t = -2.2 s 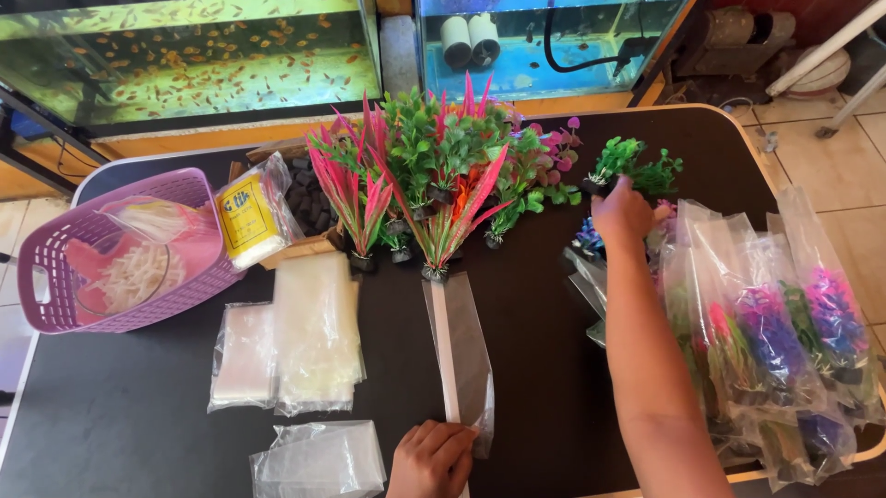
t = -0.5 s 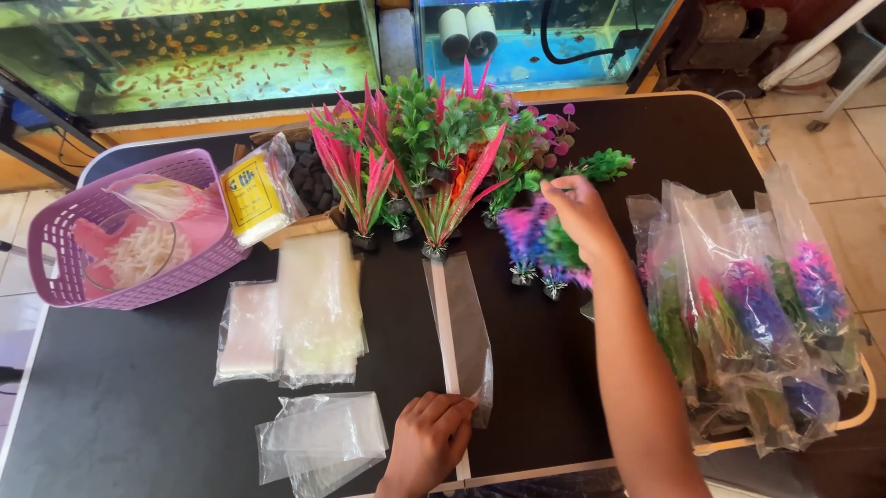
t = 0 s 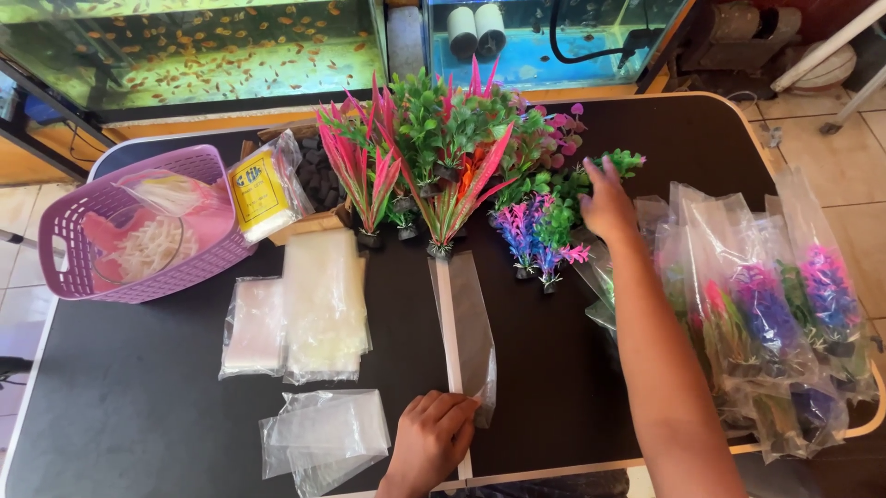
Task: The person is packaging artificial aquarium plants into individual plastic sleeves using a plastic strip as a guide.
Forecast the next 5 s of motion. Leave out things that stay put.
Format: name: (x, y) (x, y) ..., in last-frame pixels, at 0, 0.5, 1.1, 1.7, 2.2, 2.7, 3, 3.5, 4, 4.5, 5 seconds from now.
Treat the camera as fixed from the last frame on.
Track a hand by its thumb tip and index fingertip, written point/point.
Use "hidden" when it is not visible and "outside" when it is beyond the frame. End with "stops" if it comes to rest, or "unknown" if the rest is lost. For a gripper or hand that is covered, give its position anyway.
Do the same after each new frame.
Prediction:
clear plastic sleeve: (465, 335) (465, 335) (465, 335) (465, 335) (457, 339) (446, 350) (447, 357) (436, 359) (425, 358) (425, 367) (425, 367)
small green plastic plant with pink tip: (617, 165) (594, 194) (614, 484) outside outside outside outside outside outside outside outside
left hand: (466, 411)/(476, 404) (465, 411)/(475, 404) (465, 414)/(477, 405) (470, 421)/(476, 415) (460, 415)/(468, 411) (441, 411)/(446, 417) (440, 412)/(444, 421) (455, 419)/(463, 424) (453, 413)/(458, 407) (487, 450)/(482, 416) (488, 466)/(465, 445)
right hand: (584, 198)/(587, 159) (612, 199)/(609, 192) (599, 278)/(607, 260) (489, 453)/(505, 390) (492, 438)/(501, 397) (495, 453)/(497, 423) (492, 450)/(489, 425) (489, 440)/(493, 413) (515, 423)/(509, 394) (525, 465)/(494, 399) (508, 418)/(509, 416)

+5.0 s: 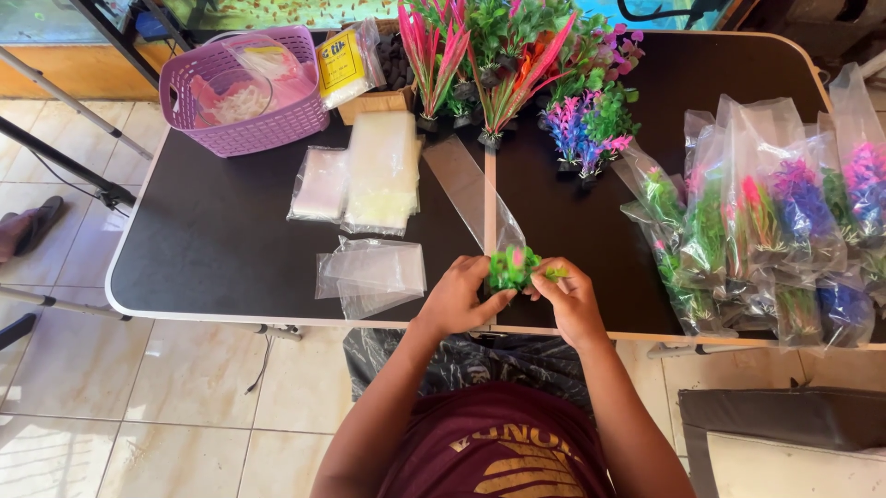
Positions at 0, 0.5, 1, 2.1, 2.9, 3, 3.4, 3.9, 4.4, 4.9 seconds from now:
small green plastic plant with pink tip: (514, 271) (507, 283) (510, 272) (519, 269) (519, 262) (517, 265) (516, 275) (507, 306) (522, 309) (552, 274)
left hand: (514, 296)/(495, 282) (512, 300)/(498, 286) (509, 291)/(496, 286) (504, 289)/(520, 270) (502, 287)/(515, 260) (507, 293)/(520, 264) (500, 321)/(505, 230) (495, 308)/(513, 241) (498, 293)/(520, 258) (508, 275)/(506, 271)
right hand: (535, 277)/(536, 277) (516, 298)/(522, 271) (535, 271)/(533, 266) (530, 280)/(510, 279) (511, 301)/(575, 244) (483, 328)/(518, 274) (500, 348)/(465, 286) (506, 314)/(514, 299) (514, 320)/(504, 296) (538, 281)/(543, 261)

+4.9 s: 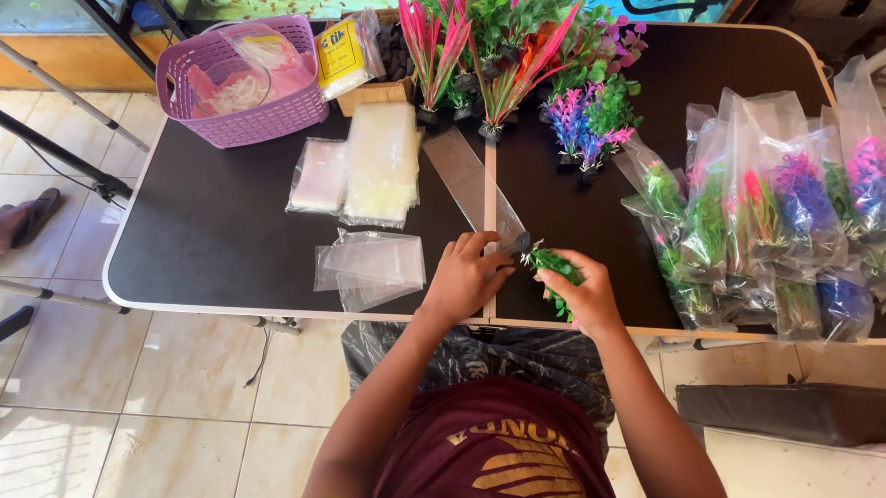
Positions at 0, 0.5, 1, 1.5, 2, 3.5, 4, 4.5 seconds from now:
small green plastic plant with pink tip: (552, 268) (541, 274) (547, 273) (539, 268) (525, 274) (526, 283) (526, 280) (526, 273)
left hand: (508, 270)/(506, 265) (491, 256)/(500, 249) (493, 254)/(496, 245) (493, 256)/(499, 250) (488, 255)/(496, 248) (494, 262)/(509, 253) (491, 250)/(473, 223) (501, 260)/(460, 216)
right hand: (538, 276)/(544, 256) (529, 281)/(539, 262) (537, 278)/(543, 261) (528, 273)/(538, 259) (512, 271)/(526, 259) (506, 269)/(516, 262) stops

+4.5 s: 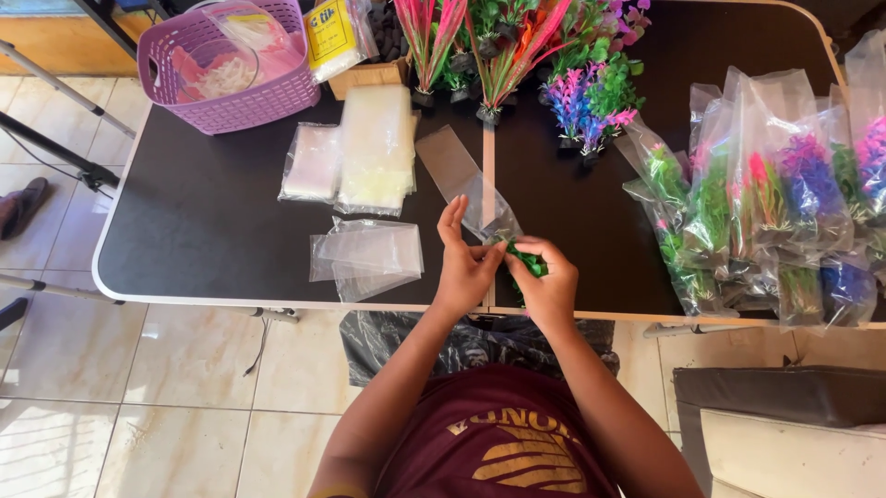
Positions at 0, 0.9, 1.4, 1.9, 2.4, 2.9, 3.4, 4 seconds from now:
clear plastic sleeve: (468, 185) (487, 184) (480, 181) (467, 184) (467, 184) (468, 189) (464, 195) (467, 200)
small green plastic plant with pink tip: (525, 260) (526, 268) (518, 259) (519, 254) (514, 252) stops
left hand: (499, 247)/(457, 202) (509, 232)/(518, 237) (500, 222)/(512, 221) (501, 226)/(515, 228) (495, 227)/(507, 221) (505, 233)/(521, 225) (498, 230)/(507, 225) (509, 231)/(511, 227)
right hand: (503, 257)/(513, 247) (513, 256)/(525, 249) (511, 266)/(524, 241) (499, 277)/(557, 226) (514, 263)/(526, 248) (518, 256)/(531, 247) (516, 258)/(527, 250) (516, 265)/(532, 244)

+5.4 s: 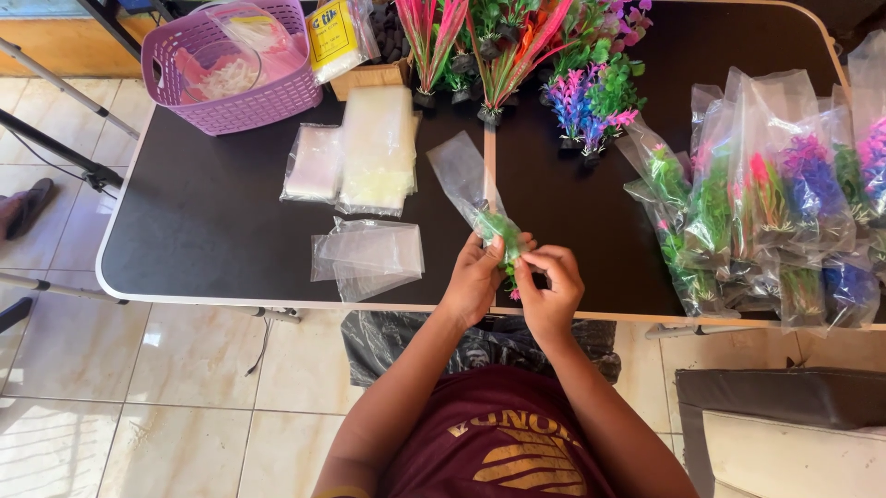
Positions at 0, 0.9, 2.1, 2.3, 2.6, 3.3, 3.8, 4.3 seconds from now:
clear plastic sleeve: (473, 194) (468, 200) (467, 201) (470, 202) (481, 202) (475, 210) (479, 217) (486, 225)
small green plastic plant with pink tip: (498, 235) (483, 222) (480, 219) (476, 213) (485, 216) (472, 210) (465, 198) (456, 215)
left hand: (500, 237)/(502, 223) (490, 230)/(498, 221) (471, 209)/(478, 206) (481, 212)/(484, 210) (476, 209)/(488, 206) (465, 207)/(471, 208) (477, 210)/(475, 206) (434, 203)/(441, 200)
right hand: (521, 256)/(525, 255) (481, 276)/(498, 236) (473, 291)/(490, 242) (471, 290)/(489, 235) (488, 278)/(494, 246) (487, 287)/(497, 250) (484, 281)/(489, 246) (549, 254)/(538, 249)

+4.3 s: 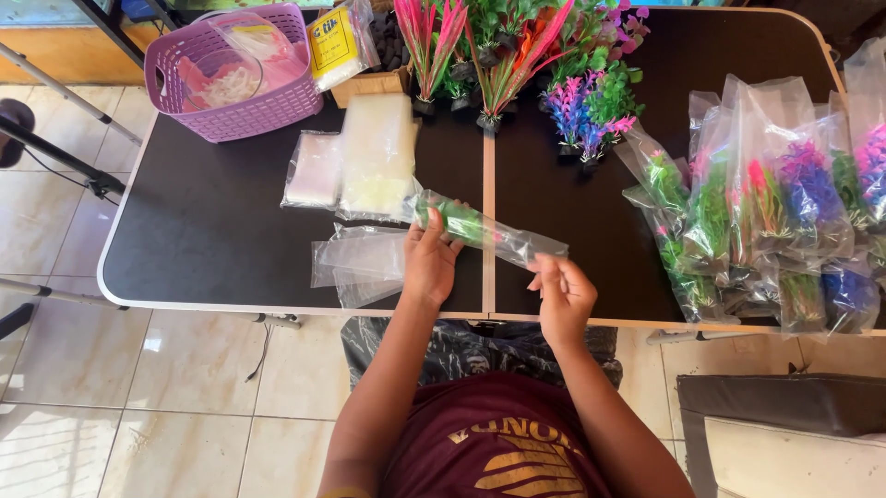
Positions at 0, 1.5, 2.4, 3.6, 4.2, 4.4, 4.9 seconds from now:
clear plastic sleeve: (485, 231) (488, 241) (481, 246) (533, 248) (514, 248) (493, 241) (532, 242)
small green plastic plant with pink tip: (455, 221) (454, 234) (456, 241) (503, 248) (490, 250) (465, 242) (505, 247)
left hand: (433, 210)/(440, 207) (410, 220)/(416, 206) (419, 222)/(411, 221) (469, 235)/(453, 237) (454, 243)/(437, 227) (428, 233)/(411, 223) (467, 241)/(451, 244)
right hand: (548, 260)/(537, 255) (565, 261)/(539, 256) (567, 252)/(550, 244) (567, 240)/(560, 216) (590, 238)/(566, 229) (594, 238)/(571, 230) (549, 247)/(545, 226)

